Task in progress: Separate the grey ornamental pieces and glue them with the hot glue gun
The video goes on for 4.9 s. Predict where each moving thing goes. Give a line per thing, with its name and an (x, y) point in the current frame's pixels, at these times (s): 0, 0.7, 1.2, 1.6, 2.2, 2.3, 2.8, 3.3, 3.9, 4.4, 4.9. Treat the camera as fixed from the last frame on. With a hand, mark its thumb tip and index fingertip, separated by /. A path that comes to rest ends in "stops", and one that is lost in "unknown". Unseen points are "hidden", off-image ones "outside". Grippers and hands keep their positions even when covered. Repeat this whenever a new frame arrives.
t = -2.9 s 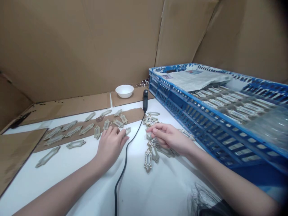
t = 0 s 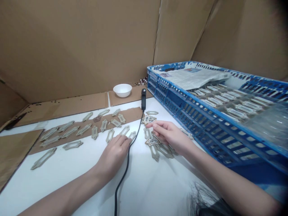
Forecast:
grey ornamental piece: (131, 136) (126, 134) stops
grey ornamental piece: (152, 142) (153, 141) (145, 136) (145, 139) (138, 133) (138, 133) (100, 108) (63, 120) stops
left hand: (128, 144)/(132, 142) (144, 150)/(154, 144) (139, 139)/(140, 141) (141, 142)/(142, 142) (134, 136)/(134, 132) (134, 136)/(135, 133) (96, 108)/(97, 107) (58, 119)/(59, 121) (115, 126)/(116, 132) (145, 155)/(153, 148) (141, 151)/(143, 155)
right hand: (151, 124)/(146, 127) (155, 121)/(156, 124) (150, 137)/(151, 138) (148, 138)/(154, 139) (151, 134)/(143, 130) (148, 139)/(138, 134) (154, 125)/(153, 132) (150, 130)/(148, 133) (152, 133)/(156, 140) (163, 148)/(159, 149) (158, 163)/(157, 155)

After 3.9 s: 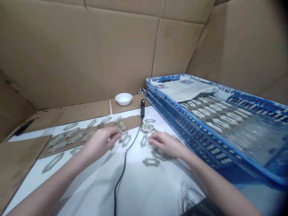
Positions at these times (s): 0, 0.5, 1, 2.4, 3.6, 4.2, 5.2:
grey ornamental piece: (151, 162) (151, 162) (149, 162) (149, 141) (143, 153) (142, 155) (139, 147)
left hand: (119, 135)/(119, 139) (144, 160)/(151, 153) (140, 157)/(142, 160) (139, 164)/(145, 165) (137, 152)/(135, 153) (139, 155)/(136, 159) (133, 145)/(134, 145)
right hand: (150, 140)/(153, 147) (159, 154)/(156, 155) (155, 167)/(154, 160) (150, 141)/(154, 147) (146, 148)/(149, 158) (145, 152)/(144, 161) (148, 141)/(147, 146)

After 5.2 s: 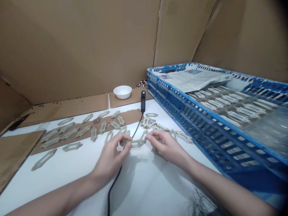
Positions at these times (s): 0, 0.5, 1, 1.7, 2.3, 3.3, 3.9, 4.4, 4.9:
grey ornamental piece: (137, 143) hidden hidden (95, 147) stops
grey ornamental piece: (144, 136) (144, 136) (144, 136) (145, 136) (138, 129) stops
right hand: (147, 137)/(147, 143) (150, 137)/(158, 142) (154, 128)/(160, 135) (155, 123)/(162, 133) (153, 127)/(163, 135) (152, 127)/(159, 135) (156, 138)/(154, 130) (150, 138)/(150, 137) (149, 138)/(148, 144)

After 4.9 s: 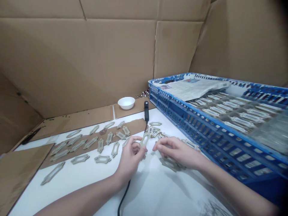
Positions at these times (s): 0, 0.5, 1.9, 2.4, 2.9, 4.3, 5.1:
grey ornamental piece: (145, 140) (147, 142) (151, 148) (152, 147) (152, 150) (152, 153) (152, 153)
grey ornamental piece: hidden hidden hidden hidden hidden (153, 125) (162, 132)
left hand: (145, 146)/(142, 141) (148, 148)/(145, 143) (151, 154)/(150, 149) (151, 154)/(150, 150) (150, 156)/(151, 151) (149, 130)/(147, 132) (156, 138)/(156, 142)
right hand: (155, 147)/(155, 153) (157, 145)/(159, 144) (156, 149)/(157, 148) (154, 150)/(158, 145) (163, 134)/(164, 132) (164, 129)/(167, 129) (162, 134)/(166, 131)

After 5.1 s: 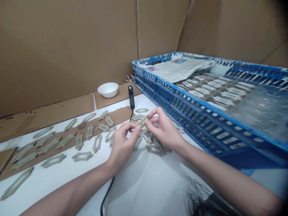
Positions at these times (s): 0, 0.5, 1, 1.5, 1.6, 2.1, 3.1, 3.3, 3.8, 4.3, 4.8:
grey ornamental piece: (143, 121) (137, 114) (124, 114) stops
grey ornamental piece: hidden hidden (137, 118) (137, 119) (137, 119) (136, 121) (138, 122) (140, 122) (141, 126) (130, 116) (121, 117)
left hand: (139, 127)/(141, 131) (132, 118)/(133, 124) (120, 116)/(117, 123) (132, 123)/(135, 116) (133, 124)/(137, 119) (134, 128)/(134, 126) (135, 127)/(136, 119) (137, 129)/(138, 121) (139, 132)/(141, 124) (132, 124)/(132, 117) (118, 113)/(114, 110)
right hand: (147, 122)/(151, 118) (149, 115)/(157, 114) (154, 118)/(154, 114) (147, 117)/(151, 119) (146, 119)/(150, 121) (148, 123)/(144, 124) (147, 121)/(149, 119) (147, 121)/(148, 119) (146, 124)/(149, 124) (147, 119)/(153, 122) (147, 114)/(154, 128)

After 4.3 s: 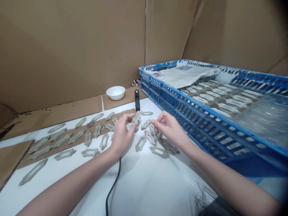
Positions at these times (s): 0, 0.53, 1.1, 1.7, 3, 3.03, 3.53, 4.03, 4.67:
grey ornamental piece: (136, 118) (127, 118) stops
grey ornamental piece: (147, 123) (147, 123) (135, 125) (94, 136) (88, 150) (89, 150) (76, 135) (68, 128) (77, 121)
left hand: (138, 125)/(137, 118) (124, 115)/(120, 111) (137, 129)/(135, 128) (104, 136)/(104, 128) (101, 145)/(100, 135) (101, 145)/(99, 135) (83, 136)/(82, 130) (67, 132)/(64, 127) unknown
right hand: (152, 121)/(158, 123) (152, 116)/(158, 130) (146, 120)/(148, 124) (113, 112)/(112, 116) (106, 135)/(107, 132) (106, 135)/(107, 132) (113, 113)/(114, 112) (115, 102)/(118, 109) (121, 93)/(120, 97)

